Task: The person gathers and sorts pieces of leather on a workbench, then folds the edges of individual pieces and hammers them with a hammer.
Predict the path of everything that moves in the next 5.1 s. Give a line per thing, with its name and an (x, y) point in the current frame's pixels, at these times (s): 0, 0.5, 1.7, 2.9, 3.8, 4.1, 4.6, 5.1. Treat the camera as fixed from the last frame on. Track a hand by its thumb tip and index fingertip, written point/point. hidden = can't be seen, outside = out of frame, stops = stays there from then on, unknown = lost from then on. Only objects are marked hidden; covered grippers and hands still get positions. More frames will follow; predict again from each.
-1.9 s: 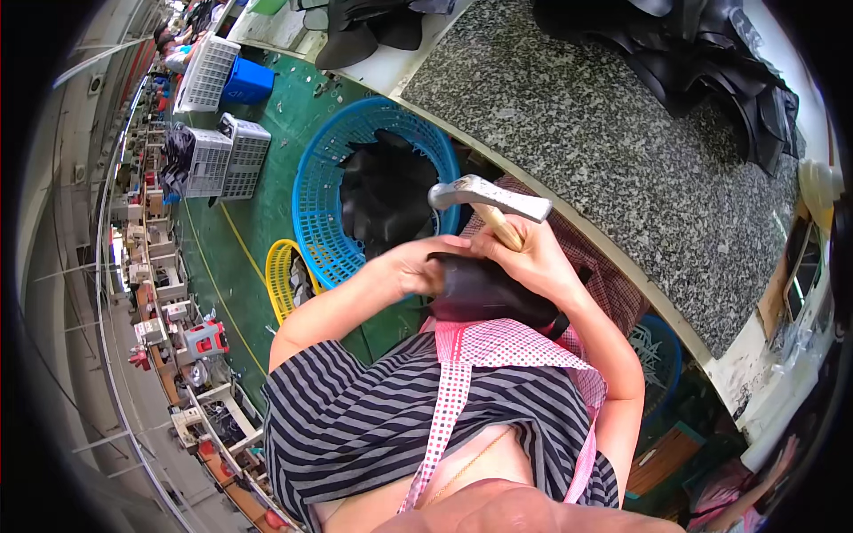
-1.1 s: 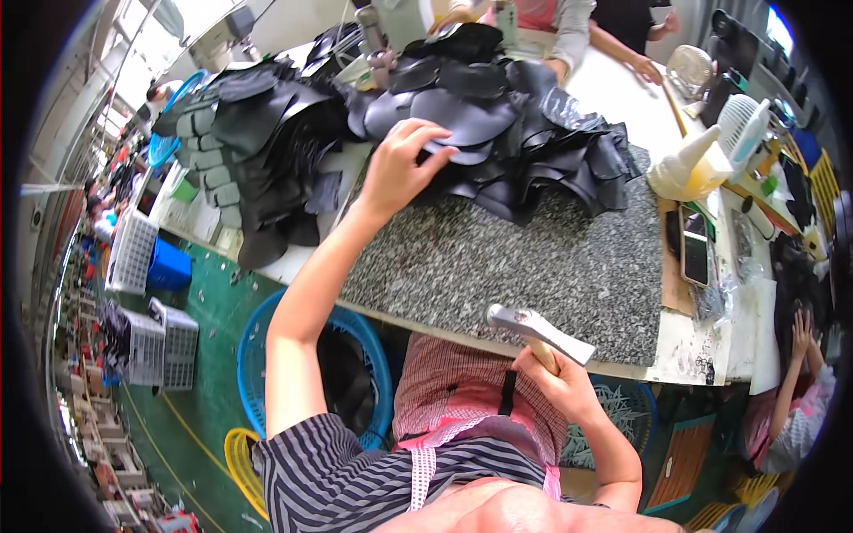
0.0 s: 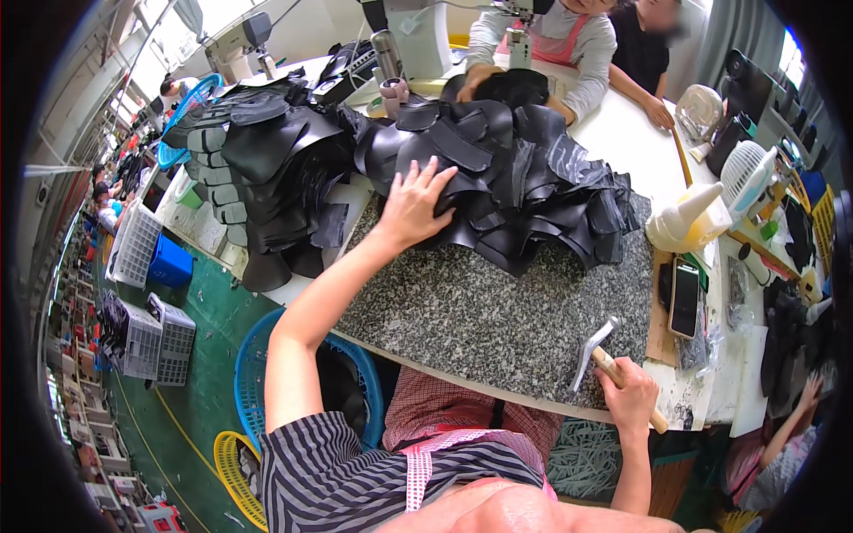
wooden-handled metal hammer: (606, 364) (619, 363) (658, 373) stops
loose stack of black leather pieces: (440, 160) (442, 162) (422, 183) (404, 252) (363, 236) (382, 254) (386, 266) (385, 261)
pile of glossy black leather pieces: (560, 193) (560, 193) (560, 193) (560, 193) (560, 193) (560, 193) (506, 202) (508, 202)
left hand: (451, 212)/(453, 166) (443, 179)/(457, 158) (367, 218)/(367, 197) (370, 279)/(369, 261) (364, 222)/(381, 144) (374, 252)/(388, 217) (356, 253)/(366, 225) (352, 245)/(363, 223)
right hand: (600, 373)/(616, 369) (614, 372)/(630, 367) (461, 179)/(439, 187) (484, 265)/(494, 247) (421, 271)/(368, 221) (418, 249)/(388, 218) (498, 163)/(482, 128) (446, 188)/(444, 159)

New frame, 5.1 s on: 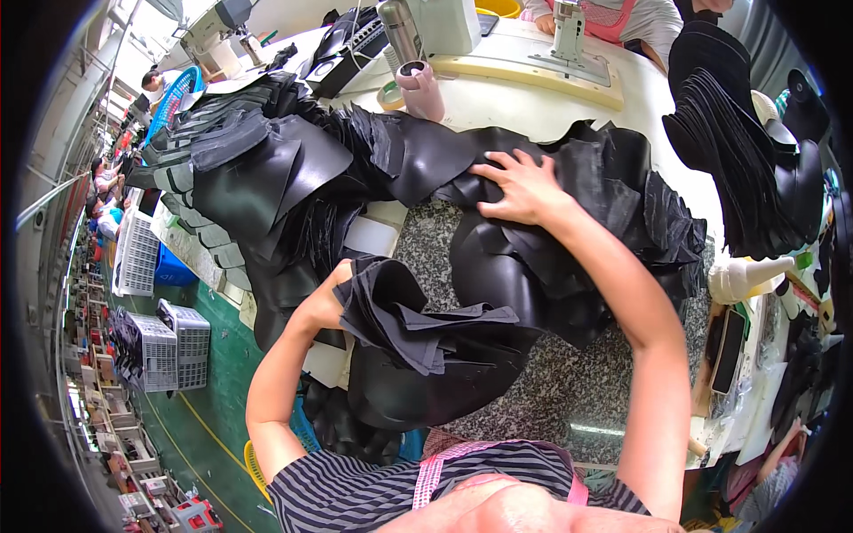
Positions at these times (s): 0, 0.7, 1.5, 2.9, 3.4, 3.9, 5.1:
loose stack of black leather pieces: (426, 346) (410, 256) (426, 276) stops
thick bundle of black leather pieces: (740, 153) (740, 153) (541, 59) (561, 118) (539, 129) (526, 136) (506, 112)
pile of glossy black leather pieces: (560, 233) (576, 249) (574, 256) stops
left hand: (381, 324)/(389, 286) (382, 227)/(350, 188) outside (566, 128)/(552, 99) (511, 189)/(481, 141) (495, 212)/(479, 125) (514, 178)/(495, 118)
right hand: (484, 214)/(478, 172) (534, 253)/(511, 214) (630, 96)/(559, 92) (574, 76)/(570, 86) (565, 111)/(558, 111) (565, 110)/(536, 121) (571, 109)/(542, 111)

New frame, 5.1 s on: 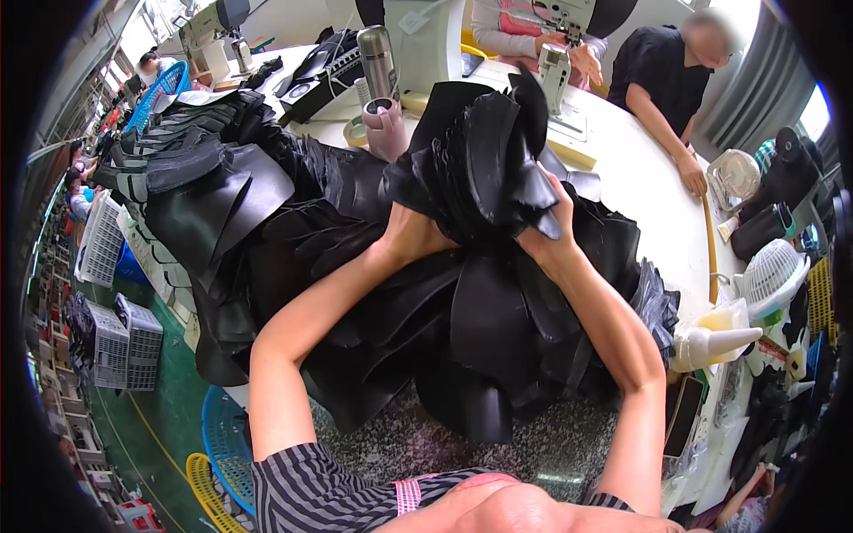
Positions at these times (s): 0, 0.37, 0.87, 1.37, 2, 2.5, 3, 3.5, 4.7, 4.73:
thick bundle of black leather pieces: (473, 160) (485, 119) (447, 96) (208, 500) (288, 457) (311, 497) stops
flat black leather cutout: hidden hidden hidden hidden hidden (456, 283) (524, 168) (559, 107) hidden hidden
left hand: (471, 233)/(459, 167) (479, 197)/(473, 144) (432, 211)/(410, 118) (245, 480)/(198, 453) (315, 485)/(289, 470) (283, 493)/(256, 474) (256, 485)/(228, 468) (318, 467)/(306, 440) (330, 488)/(331, 479) (324, 487)/(327, 479)
right hand: (542, 165)/(511, 165) (578, 129)/(537, 111) (635, 57)/(551, 22) (294, 484)/(274, 467) (321, 454)/(328, 432) (316, 466)/(299, 443) (541, 160)/(599, 129) (570, 100)/(587, 86) (393, 504)/(368, 494) (410, 508)/(385, 498)

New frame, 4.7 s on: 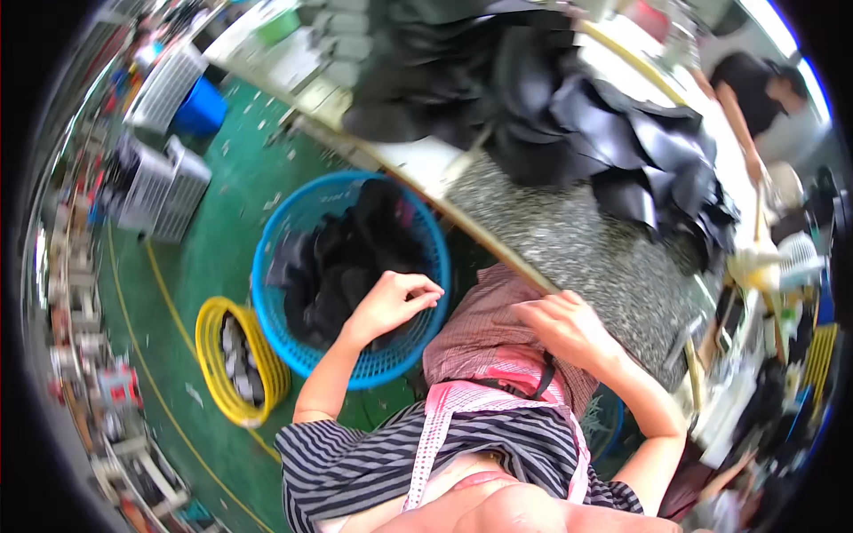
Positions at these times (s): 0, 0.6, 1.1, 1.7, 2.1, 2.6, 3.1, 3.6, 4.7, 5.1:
wooden-handled metal hammer: (689, 350) (689, 350) (689, 350) (689, 350) (689, 350) (689, 350) (689, 350) (689, 350) (657, 367) (663, 371)
loose stack of black leather pieces: (540, 113) (540, 113) (568, 103) (560, 110) (584, 129) (574, 76) (615, 102) stops
pile of glossy black leather pieces: (653, 167) (653, 167) (681, 175) (692, 190) (707, 203) (684, 209) (676, 226) stops
seamed black leather upper: hidden hidden hidden hidden hidden hidden (627, 203) (628, 332) (620, 347) (622, 342)
left hand: (436, 298)/(439, 291) (638, 196)/(639, 116) (554, 78)/(549, 71) (544, 86)/(545, 77) (567, 229)/(595, 201) (579, 136)/(600, 124) (610, 215)/(656, 183) (637, 331)/(661, 289) (626, 333)/(635, 325) (631, 326)/(637, 312)
right hand: (540, 328)/(521, 308) (667, 367)/(691, 344) (584, 177)/(616, 126) (660, 169)/(659, 166) (706, 221)/(713, 203) (650, 264)/(646, 240) (640, 306)/(657, 261) (660, 223)/(662, 195) (648, 376)/(640, 373) (653, 381)/(653, 362)

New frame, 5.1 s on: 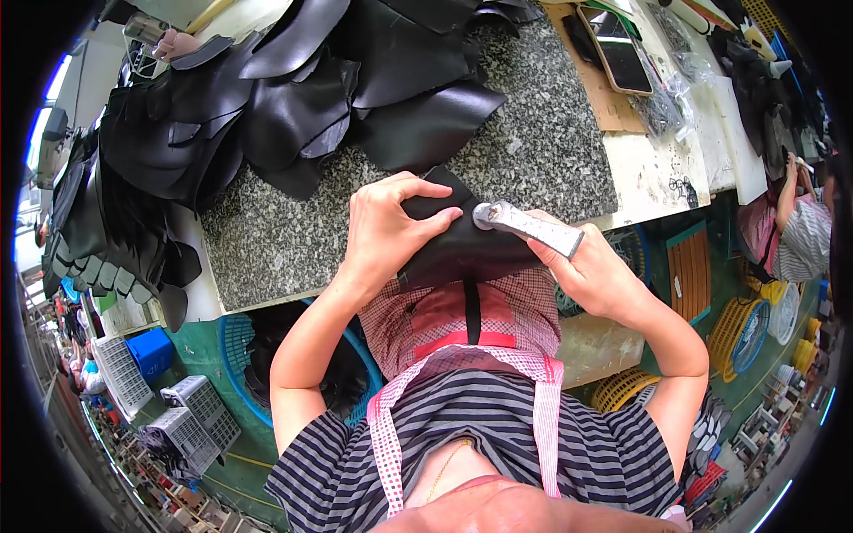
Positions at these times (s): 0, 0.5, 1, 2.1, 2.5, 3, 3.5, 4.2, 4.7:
wooden-handled metal hammer: (529, 229) (549, 179) (513, 196) (497, 214) (472, 230) (458, 239) (478, 237) (534, 220) (511, 237)
seamed black leather upper: (460, 237) (466, 233) (463, 236) (458, 235) (444, 238) (444, 239) (444, 237) (468, 234) (480, 230)
left hand: (451, 212)/(442, 190) (451, 211)/(440, 189) (451, 209)/(438, 189) (436, 227)/(425, 206) (423, 232)/(412, 216) (423, 237)/(413, 220) (412, 242)/(413, 226) (436, 237)/(438, 224) (429, 225)/(430, 216)
right hand: (535, 244)/(517, 220) (549, 204)/(546, 194) (523, 207)/(533, 203) (500, 220)/(520, 211) (489, 235)/(507, 224) (487, 238)/(506, 228) (490, 245)/(504, 229) (538, 234)/(543, 219) (523, 248)/(521, 228)

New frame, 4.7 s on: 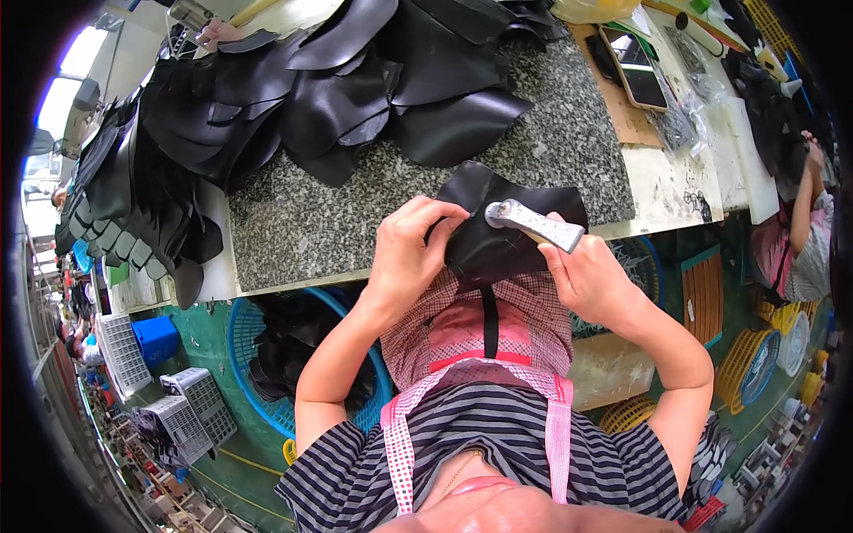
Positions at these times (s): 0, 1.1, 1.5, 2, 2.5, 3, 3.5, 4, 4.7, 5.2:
wooden-handled metal hammer: (536, 227) (489, 219) (485, 170) (472, 196) (469, 209) (450, 213) (482, 201) (479, 237) (491, 237) (490, 233)
seamed black leather upper: (504, 229) (469, 232) (465, 230) (459, 230) (456, 232) (452, 231) (447, 237) (459, 220) (465, 227) (461, 221)
left hand: (455, 221)/(458, 212) (424, 234)/(417, 220) (421, 232)/(410, 214) (422, 233)/(410, 214) (411, 241)/(410, 224) (414, 240)/(407, 223) (407, 253)/(397, 237) (404, 244)/(400, 231) (407, 283)/(416, 275) (401, 263)/(404, 245)
right hand: (544, 248)/(544, 229) (504, 240)/(520, 228) (489, 195)/(497, 172) (478, 224)/(492, 209) (480, 232)/(482, 213) (470, 237)/(484, 223) (490, 221)/(498, 210) (497, 255)/(493, 232) (499, 248)/(498, 240) (500, 244)/(500, 237)

